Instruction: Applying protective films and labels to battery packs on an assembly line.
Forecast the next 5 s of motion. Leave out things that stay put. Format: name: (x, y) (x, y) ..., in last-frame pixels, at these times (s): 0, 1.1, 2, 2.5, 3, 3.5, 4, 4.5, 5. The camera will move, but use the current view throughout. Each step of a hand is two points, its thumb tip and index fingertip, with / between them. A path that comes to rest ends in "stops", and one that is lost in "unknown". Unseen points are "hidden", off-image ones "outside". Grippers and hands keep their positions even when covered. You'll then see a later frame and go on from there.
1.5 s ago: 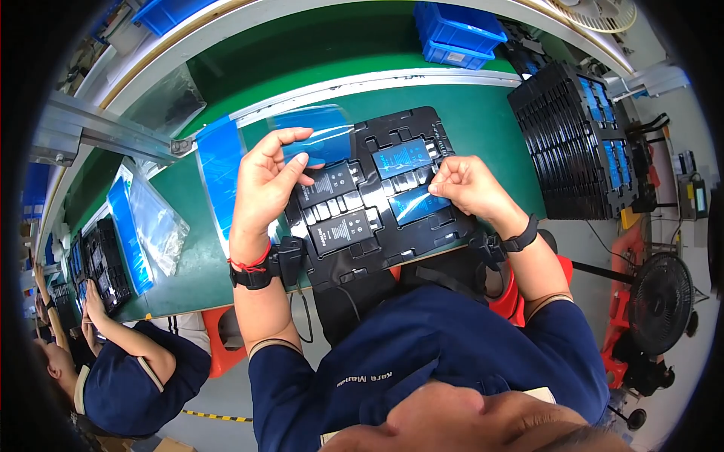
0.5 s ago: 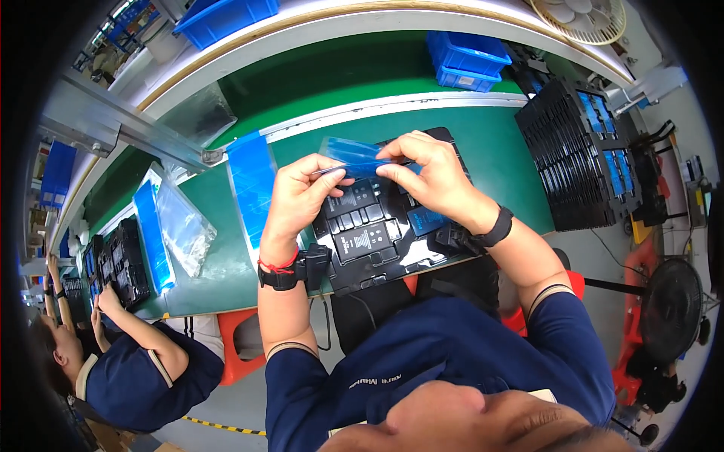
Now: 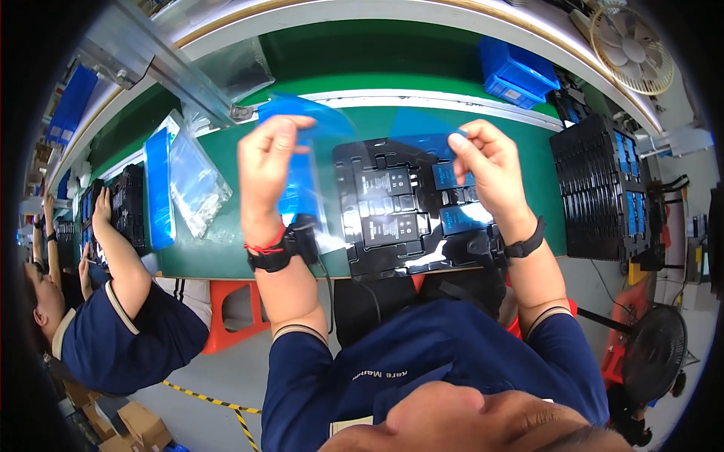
clear backing sheet with blue films: (308, 136) (288, 102) (386, 144) (303, 109) (319, 111) stops
blue protective film piece: (423, 130) (383, 186) stops
blue protective film piece: hidden hidden hidden (424, 205) (393, 230) stops
left hand: (304, 126)/(312, 123) (280, 131)/(281, 112) (380, 150)/(376, 148) (305, 115)/(308, 105) (310, 120)/(310, 101) stops
right hand: (448, 144)/(451, 145) (399, 180)/(409, 183) (418, 155)/(423, 145) (445, 190)/(449, 190) (409, 221)/(418, 226) (408, 220)/(415, 224) (407, 224)/(415, 225) (408, 233)/(414, 234) (406, 218)/(417, 224)

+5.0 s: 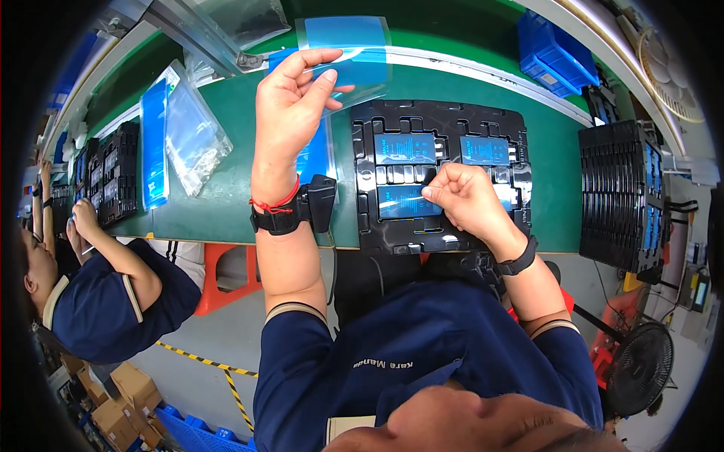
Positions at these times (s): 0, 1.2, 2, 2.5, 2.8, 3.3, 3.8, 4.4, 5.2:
black plastic battery tray: (443, 174) (443, 170) (493, 140) (650, 210) (640, 189) (642, 189) (650, 198) stops
clear backing sheet with blue films: (345, 61) (367, 61) (374, 62) (346, 68) (348, 68) (340, 71) (362, 72) stops
blue protective film piece: hidden (482, 190) (540, 183) (650, 250) (642, 225) (646, 225) hidden hidden hidden
blue protective film piece: (405, 148) (405, 148) (458, 109) (675, 201) (665, 187) (668, 183) hidden hidden hidden
blue protective film piece: (406, 201) (405, 195) (451, 164) (660, 196) (654, 175) (658, 173) hidden hidden hidden
left hand: (335, 73)/(338, 52) (358, 81)/(363, 62) (357, 67)/(359, 50) (332, 71)/(328, 51) (336, 72)/(332, 52) (336, 76)/(332, 54) (346, 79)/(343, 57) stops
right hand: (424, 190)/(435, 198) (511, 184)/(527, 178) (583, 187)/(585, 162) (654, 276)/(660, 276) (642, 250)/(645, 250) (644, 253)/(656, 274) (483, 164)/(483, 141) (488, 170)/(492, 167) (502, 216)/(507, 214)

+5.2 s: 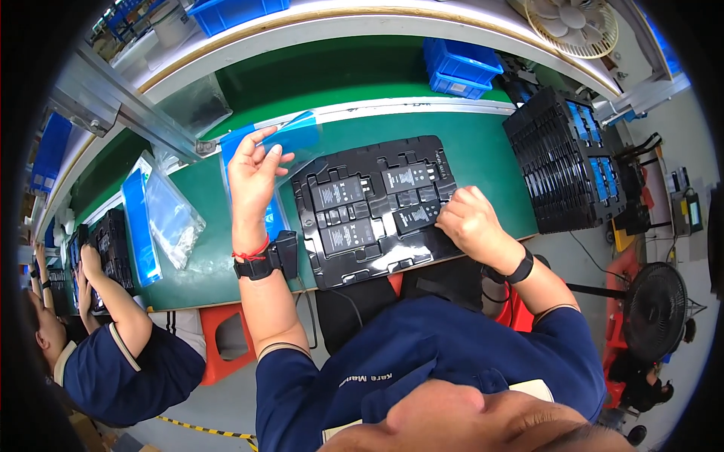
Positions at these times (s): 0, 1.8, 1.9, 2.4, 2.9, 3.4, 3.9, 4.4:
clear backing sheet with blue films: (292, 140) (279, 143) (278, 143) (270, 142) (270, 147) (326, 144) (375, 171) (376, 167)
left hand: (279, 147)/(275, 129) (264, 148)/(260, 131) (264, 146)/(259, 129) (254, 149)/(249, 133) (267, 153)/(262, 138) (311, 150)/(314, 137) (361, 172)/(366, 169) (360, 172)/(362, 173)
right hand: (443, 225)/(445, 222) (343, 249)/(341, 231) (341, 246)/(341, 239) (350, 271)/(340, 247) (354, 266)/(345, 238) (391, 244)/(385, 225) (402, 177)/(401, 163) (409, 173)/(412, 167)

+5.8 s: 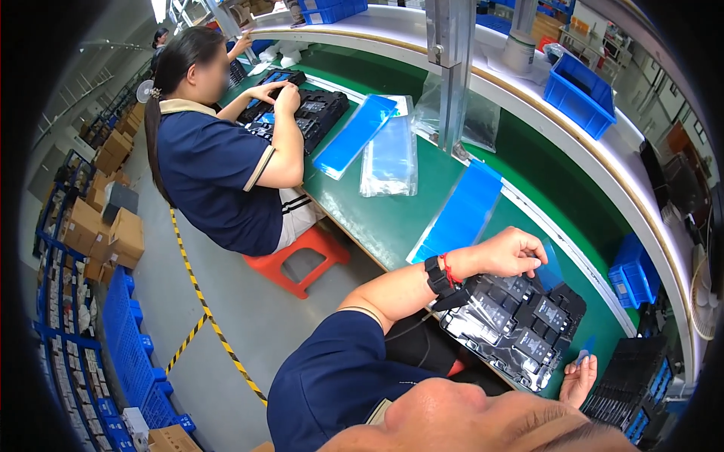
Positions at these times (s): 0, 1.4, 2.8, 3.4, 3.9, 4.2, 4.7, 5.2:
clear backing sheet with blue films: (545, 269) (523, 244) (521, 270) (517, 283) (488, 303) (475, 304) (462, 310) (465, 311)
blue protective film piece: (586, 350) (547, 309) stops
blue protective film piece: hidden hidden hidden hidden (516, 301) (532, 337) (525, 343) (523, 343)
left hand: (537, 264)/(543, 265) (520, 228)/(525, 224) (510, 269)/(535, 254) (524, 254)/(530, 270) (517, 293)/(528, 290) (518, 295)/(526, 291) (514, 301)/(519, 295) (514, 300)/(518, 294)
right hand: (587, 358)/(586, 359) (560, 312)/(563, 319) (526, 284)/(529, 282) (529, 295)/(536, 292) (534, 307)/(535, 309) (551, 339)/(551, 345) (543, 344)/(544, 347) (541, 342)/(542, 345)

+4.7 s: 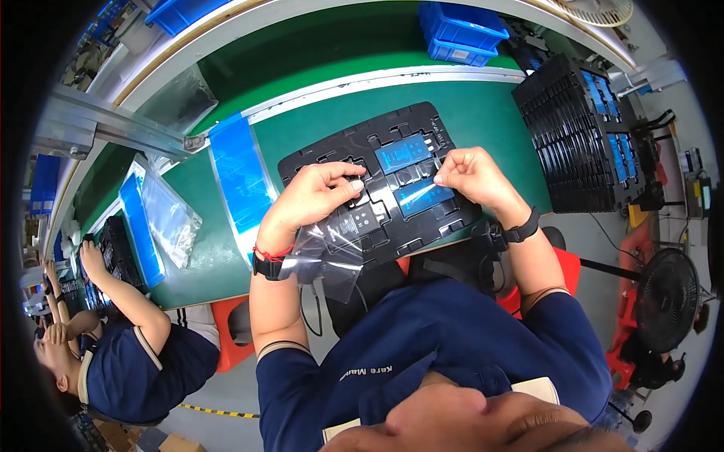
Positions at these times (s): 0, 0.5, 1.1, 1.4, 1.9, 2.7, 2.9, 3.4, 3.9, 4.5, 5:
clear backing sheet with blue films: (330, 249) (334, 245) (335, 233) hidden hidden hidden hidden hidden hidden hidden hidden
clear backing sheet with blue films: (241, 181) (241, 181) (241, 181) (241, 181) (241, 181) (248, 182) (252, 183) (265, 150) (312, 125) (303, 135) (264, 123)
left hand: (360, 188)/(362, 173) (359, 187)/(361, 173) (351, 177)/(350, 162) (430, 241)/(431, 212) (267, 244)/(245, 217) (271, 235)/(253, 224) (264, 231)/(254, 227) (280, 159)/(271, 157) (268, 140)/(262, 129) (262, 134)/(291, 131) (264, 146)/(255, 115)
right hand: (437, 180)/(441, 182) (434, 180)/(439, 181) (417, 223)/(428, 190) (418, 286)/(414, 262) (526, 231)/(522, 234) (500, 222)/(503, 212) (500, 239)/(502, 228) (368, 180)/(354, 147) (338, 139)/(334, 131) (351, 182)/(346, 176) (349, 159)/(361, 161)

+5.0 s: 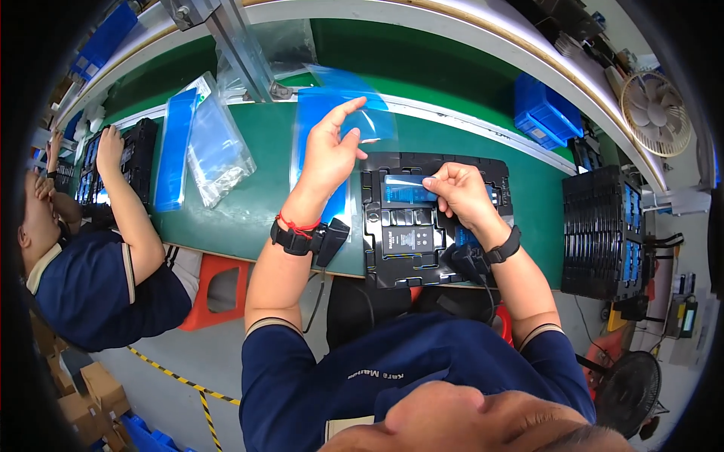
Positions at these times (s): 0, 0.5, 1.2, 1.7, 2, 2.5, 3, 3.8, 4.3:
clear backing sheet with blue films: (356, 111) (358, 114) (365, 116) (395, 143) (393, 145) (374, 124) stops
left hand: (360, 131)/(365, 99) (360, 133)/(368, 110) (360, 132)/(361, 100) (396, 163)/(398, 128) (397, 175)/(392, 166) (373, 145)/(384, 129) (373, 146)/(385, 133) (374, 147)/(385, 135) (382, 152)/(390, 141)
right hand: (424, 181)/(433, 188) (421, 185)/(430, 191) (419, 188)/(432, 184) (424, 172)/(428, 161) (437, 181)/(444, 175) (426, 231)/(436, 236) (421, 234)/(432, 239) (422, 237)/(431, 242) (446, 231)/(465, 208)

